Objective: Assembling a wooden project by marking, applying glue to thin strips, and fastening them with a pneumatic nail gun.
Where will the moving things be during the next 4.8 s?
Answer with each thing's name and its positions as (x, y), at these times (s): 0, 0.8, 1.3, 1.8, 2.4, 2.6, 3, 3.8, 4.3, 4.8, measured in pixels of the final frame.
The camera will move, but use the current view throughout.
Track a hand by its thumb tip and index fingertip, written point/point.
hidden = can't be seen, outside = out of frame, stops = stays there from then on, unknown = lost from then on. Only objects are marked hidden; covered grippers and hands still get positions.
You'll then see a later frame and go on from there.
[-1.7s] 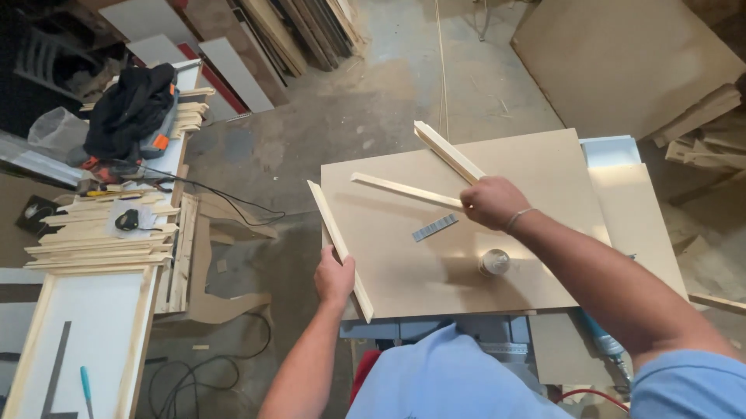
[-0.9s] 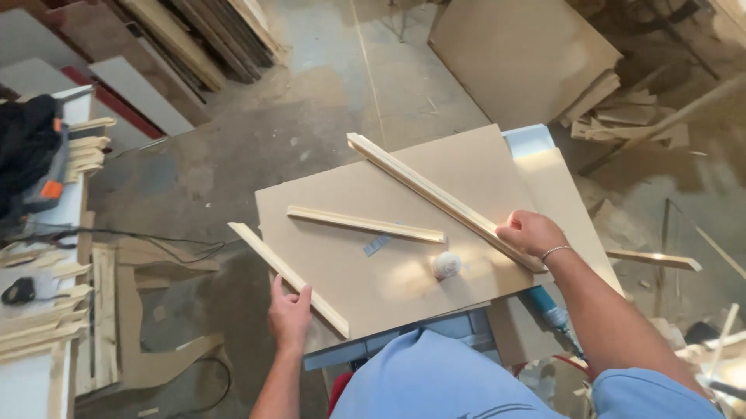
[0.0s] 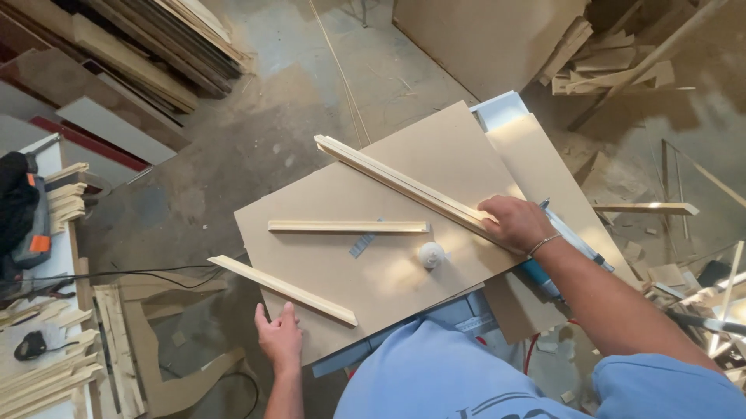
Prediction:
short mitered wooden strip: (284, 290) (284, 290) (284, 290) (284, 290) (280, 291) (282, 288) (280, 287) (311, 297) (302, 296) (294, 293)
long mitered wooden strip: (423, 190) (433, 142) (384, 167) (372, 180) stops
long mitered wooden strip: (420, 197) (420, 197) (420, 197) (433, 195) (579, 196) (519, 226) (493, 233) (473, 245) (454, 256) (416, 267)
left hand: (287, 305)/(258, 306) (281, 321)/(257, 319) (287, 327)/(266, 321) (281, 336)/(271, 327) (328, 313)/(332, 300) (331, 318)/(334, 303) (328, 328)/(329, 313) (361, 338)/(363, 332) (346, 338)/(348, 334) (330, 346)/(332, 341)
right hand: (487, 220)/(483, 211) (484, 151)/(491, 153) (447, 151)/(432, 153) (455, 191)/(457, 193) (578, 206)/(582, 206) (511, 241)/(521, 240) (467, 261)/(492, 260) (415, 324)/(426, 316) (398, 344)/(420, 319) (369, 348)/(391, 325)

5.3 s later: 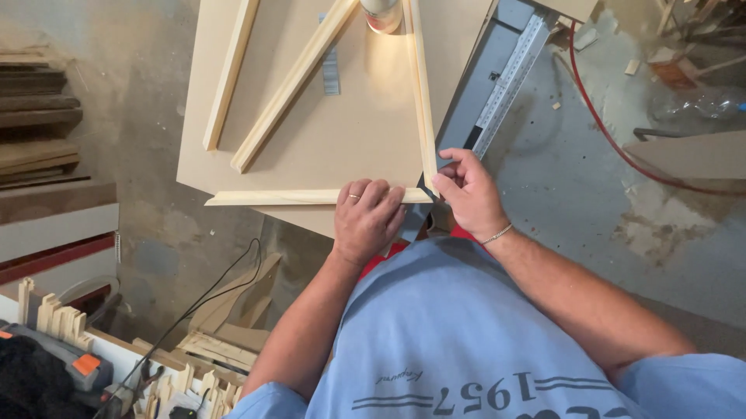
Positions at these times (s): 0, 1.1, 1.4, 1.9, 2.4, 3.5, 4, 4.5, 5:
long mitered wooden strip: (416, 58) (426, 66) (426, 68) stops
right hand: (437, 178)/(442, 156) (432, 179)/(438, 165) (431, 179)/(438, 164) (429, 177)/(434, 168) (426, 176)/(428, 178) stops

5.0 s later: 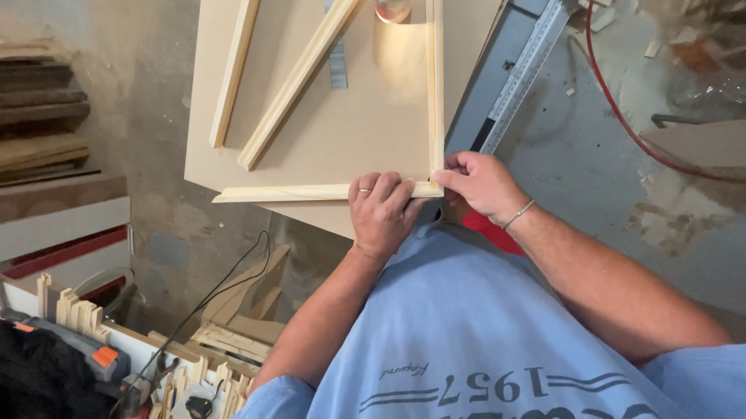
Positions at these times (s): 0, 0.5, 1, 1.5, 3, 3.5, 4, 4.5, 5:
short mitered wooden strip: (329, 192) (332, 191) (331, 189) (327, 196) (246, 287) (259, 265) (276, 256) (277, 283) (286, 284)
long mitered wooden strip: (435, 61) (438, 59) (437, 59) (437, 57) (375, 46) stops
white glue bottle with red label: (393, 8) (393, 8) (393, 8) (393, 8) (577, 103) (566, 135) (552, 178) (531, 240) (490, 225)
left hand: (424, 191)/(412, 185) (423, 193)/(413, 184) (418, 191)/(412, 185) (403, 196)/(404, 196) (309, 249)/(296, 244) (329, 235)/(322, 227) (350, 224)/(340, 219) (356, 257)/(353, 244) (363, 264)/(370, 252)
right hand: (436, 175)/(438, 172) (436, 167)/(438, 164) (435, 167)/(439, 166) (436, 167)/(440, 167) (597, 143)/(592, 72) unknown

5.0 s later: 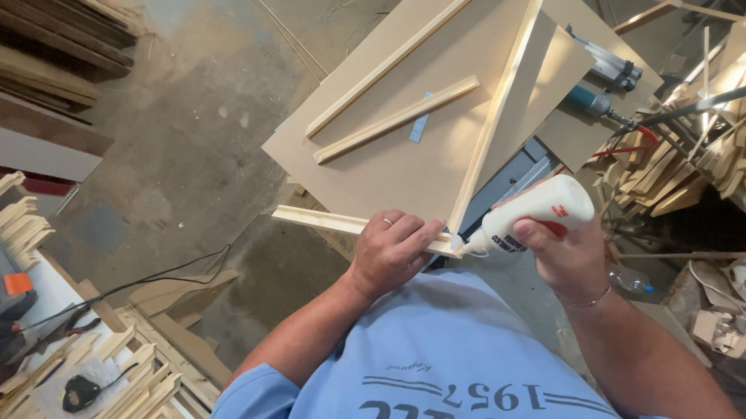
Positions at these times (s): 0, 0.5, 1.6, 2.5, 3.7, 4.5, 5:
short mitered wooden strip: (362, 227) (364, 231) (366, 233) (366, 226) (372, 230) (442, 203) (443, 202)
white glue bottle with red label: (534, 215) (537, 217) (539, 221) (540, 211) (550, 224) (480, 93) (447, 93)
left hand: (427, 231)/(440, 221) (430, 235)/(442, 227) (434, 240)/(444, 232) (432, 232)/(444, 222) (444, 242)/(453, 231) (507, 263)/(499, 261) (505, 264)/(498, 261)
right hand: (517, 219)/(523, 198) (518, 225)/(528, 209) (523, 226)/(530, 205) (528, 216)/(532, 197) (538, 227)/(542, 206) (474, 87)/(473, 78) (428, 97)/(427, 99)

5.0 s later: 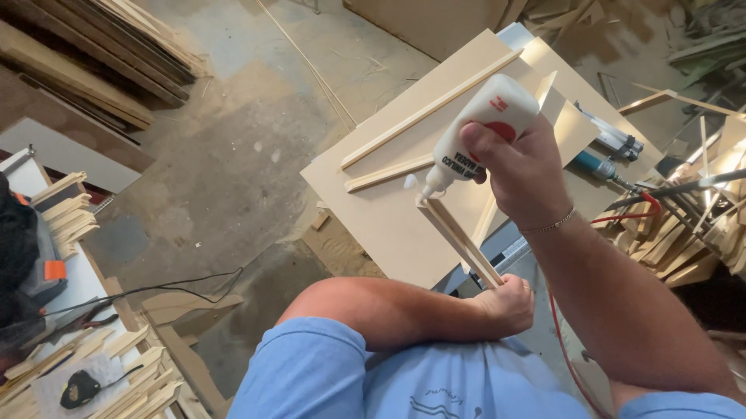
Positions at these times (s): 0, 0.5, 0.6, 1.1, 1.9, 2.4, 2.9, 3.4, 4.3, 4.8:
short mitered wooden strip: (462, 242) (461, 242) (461, 242) (461, 242) (460, 240) (457, 240) (398, 249) (353, 267) (397, 232) (409, 232)
long mitered wooden strip: (488, 213) (488, 213) (488, 213) (488, 213) (488, 213) (488, 213) (488, 213) (488, 213) (562, 156) (576, 162)
white glue bottle with red label: (484, 132) (483, 131) (482, 128) (482, 127) (485, 123) (489, 123) (525, 103) (503, 95) hidden hidden
left hand: (520, 308)/(512, 304) (519, 307)/(513, 302) (520, 307)/(513, 303) (519, 307)/(512, 303) (516, 306)/(513, 302) (514, 303)/(513, 300) (475, 278)/(476, 272) (412, 278)/(428, 257) (457, 266)/(456, 262) (465, 262)/(466, 260)
right hand: (468, 133)/(466, 135) (468, 131)/(465, 136) (467, 131)/(465, 137) (468, 129)/(468, 134) (464, 122)/(475, 130) (468, 122)/(481, 129) (517, 99)/(527, 99) (511, 86)/(518, 97) (472, 262)/(481, 262) (483, 256)/(490, 252)

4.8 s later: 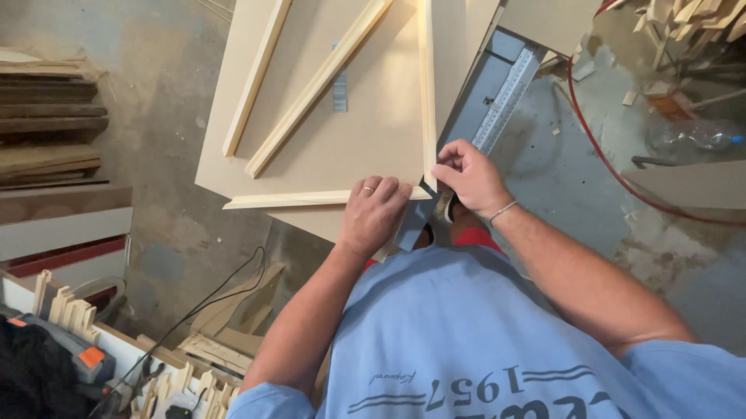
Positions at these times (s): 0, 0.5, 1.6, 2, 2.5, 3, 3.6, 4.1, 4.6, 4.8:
short mitered wooden strip: (326, 198) (329, 189) (333, 183) (334, 183) (335, 184) (335, 183) (335, 183) (337, 183) (345, 182) (345, 182)
long mitered wooden strip: (427, 56) (427, 57) (426, 64) (427, 65) (428, 67) (425, 70) (424, 70) (425, 62) (429, 72) (429, 72)
left hand: (407, 197)/(407, 194) (409, 186)/(412, 181) (413, 181)/(416, 174) (413, 180)/(415, 176) (417, 188)/(420, 175) (417, 190)/(421, 175) (425, 190)/(427, 150) stops
right hand: (435, 168)/(442, 158) (437, 158)/(443, 146) (439, 158)/(444, 142) (437, 159)/(442, 142) (436, 160)/(441, 145) (434, 160)/(439, 145) (432, 163)/(438, 160) (444, 182)/(437, 158) (437, 180)/(436, 166) (438, 180)/(436, 165)

